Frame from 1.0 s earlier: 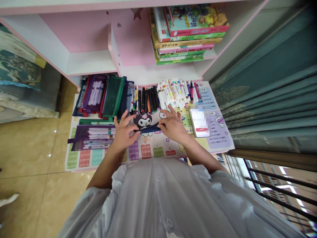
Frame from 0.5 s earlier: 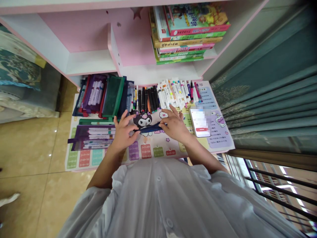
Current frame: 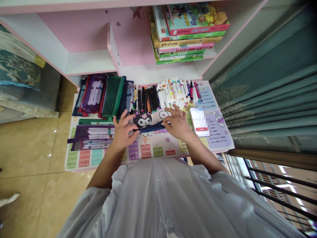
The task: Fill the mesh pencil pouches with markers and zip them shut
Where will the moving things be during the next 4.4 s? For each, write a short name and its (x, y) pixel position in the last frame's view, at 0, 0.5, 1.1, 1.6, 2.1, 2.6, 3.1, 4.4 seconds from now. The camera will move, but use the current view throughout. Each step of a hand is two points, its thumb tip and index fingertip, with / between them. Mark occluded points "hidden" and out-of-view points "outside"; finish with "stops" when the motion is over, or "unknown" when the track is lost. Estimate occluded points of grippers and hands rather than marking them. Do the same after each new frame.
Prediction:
right hand: (163, 123)/(163, 127) (165, 122)/(165, 126) (167, 122)/(167, 126) (170, 121)/(169, 125) (172, 120)/(171, 124) (174, 120)/(173, 124) (177, 119)/(176, 123) (182, 117)/(183, 121)

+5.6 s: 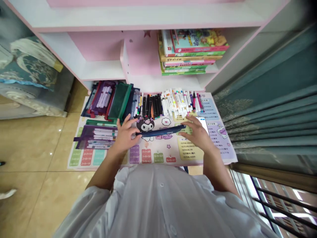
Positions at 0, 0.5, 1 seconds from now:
blue mesh pencil pouch: (160, 132) (163, 132) (120, 112)
left hand: (140, 135)/(138, 135) (143, 137)/(141, 139) (107, 121)/(107, 125)
right hand: (179, 131)/(181, 126) (179, 125)/(179, 125) (131, 94)/(131, 92)

